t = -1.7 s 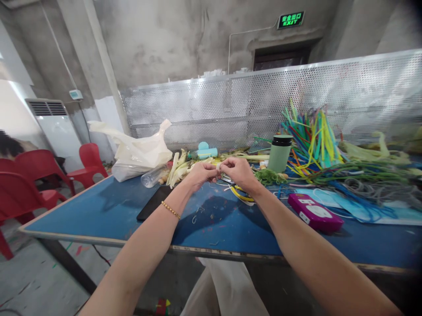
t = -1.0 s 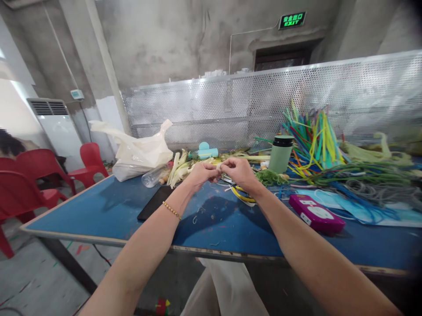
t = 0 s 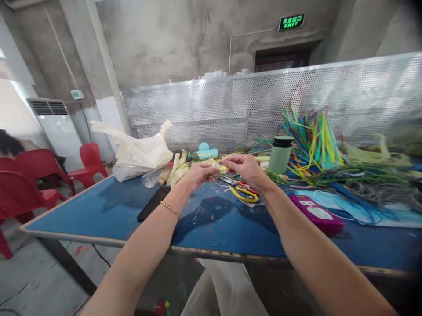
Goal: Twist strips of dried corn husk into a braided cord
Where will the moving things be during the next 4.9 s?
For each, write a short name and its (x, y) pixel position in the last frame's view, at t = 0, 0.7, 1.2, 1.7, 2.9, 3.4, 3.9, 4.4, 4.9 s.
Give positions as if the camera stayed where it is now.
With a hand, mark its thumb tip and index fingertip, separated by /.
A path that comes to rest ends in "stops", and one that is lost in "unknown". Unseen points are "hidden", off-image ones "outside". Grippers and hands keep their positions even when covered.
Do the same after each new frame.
pale twisted corn husk strip: (217, 166) (218, 167) (218, 168) (219, 171) stops
left hand: (219, 171)/(218, 171) (221, 172)/(220, 174) (222, 173)/(219, 179) (221, 178)/(219, 181) (221, 174)/(220, 176) (224, 180)/(220, 183) (226, 186)/(221, 189) (222, 179)/(220, 181) (221, 180)/(220, 182)
right hand: (222, 163)/(221, 165) (222, 167)/(223, 169) (221, 169)/(224, 172) (220, 169)/(220, 169) (221, 169)/(224, 173) (221, 168)/(220, 171) (219, 169)/(219, 171) (220, 168)/(227, 176) (223, 173)/(225, 176)

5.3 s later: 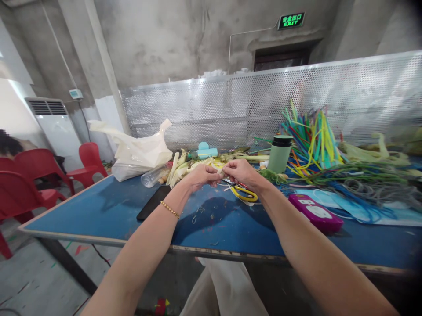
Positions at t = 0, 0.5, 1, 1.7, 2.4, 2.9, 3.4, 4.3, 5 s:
pale twisted corn husk strip: (221, 172) (220, 172) (220, 172) (214, 165) (215, 164) (214, 164) (215, 166) (221, 170) (218, 169)
left hand: (226, 177)/(221, 181) (223, 171)/(222, 178) (222, 172)/(220, 179) (216, 163)/(212, 170) (217, 163)/(214, 167) (216, 161)/(213, 165) (217, 162)/(212, 168) (224, 169)/(223, 173) (221, 167)/(217, 170)
right hand: (222, 171)/(224, 176) (221, 170)/(226, 174) (222, 167)/(226, 172) (213, 170)/(219, 175) (216, 169)/(218, 172) (217, 170)/(214, 170) (220, 165)/(219, 168) (221, 162)/(223, 168) (220, 170)/(224, 171)

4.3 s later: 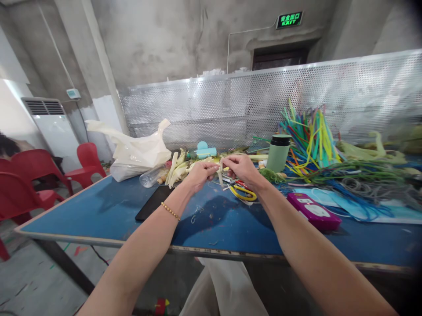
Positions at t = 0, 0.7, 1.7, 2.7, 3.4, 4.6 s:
left hand: (223, 168)/(222, 172) (220, 166)/(216, 169) (220, 167)/(216, 170) (223, 169)/(215, 174) (223, 168)/(217, 173) (219, 166)/(214, 167)

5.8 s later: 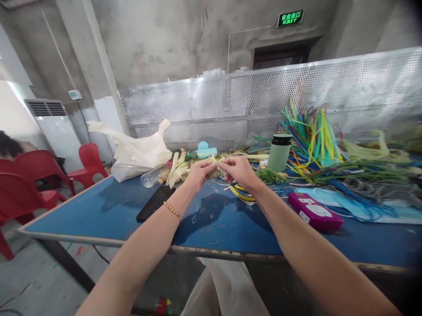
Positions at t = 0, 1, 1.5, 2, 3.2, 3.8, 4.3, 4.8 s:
pale twisted corn husk strip: (216, 165) (216, 164) (217, 165) (217, 166) (221, 165) (220, 164) (221, 172) (221, 173)
left hand: (220, 164)/(218, 165) (218, 166)/(216, 164) (223, 166)/(217, 166) (222, 165)/(218, 165) (226, 165)/(219, 172) (222, 167)/(217, 170) (225, 170)/(222, 174) (224, 170)/(221, 172)
right hand: (217, 165)/(219, 169) (217, 164)/(221, 167) (217, 166)/(221, 169) (217, 165)/(222, 168) (222, 165)/(224, 167) (227, 158)/(227, 162) (220, 164)/(221, 167) (219, 164)/(220, 167)

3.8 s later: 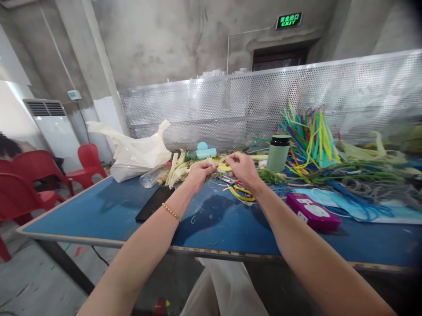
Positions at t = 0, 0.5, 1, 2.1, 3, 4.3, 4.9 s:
right hand: (226, 159)/(226, 163) (219, 164)/(220, 168) (219, 165)/(219, 168) (220, 164)/(221, 171) (219, 166)/(220, 172) (217, 168)/(218, 171) (222, 161)/(222, 160)

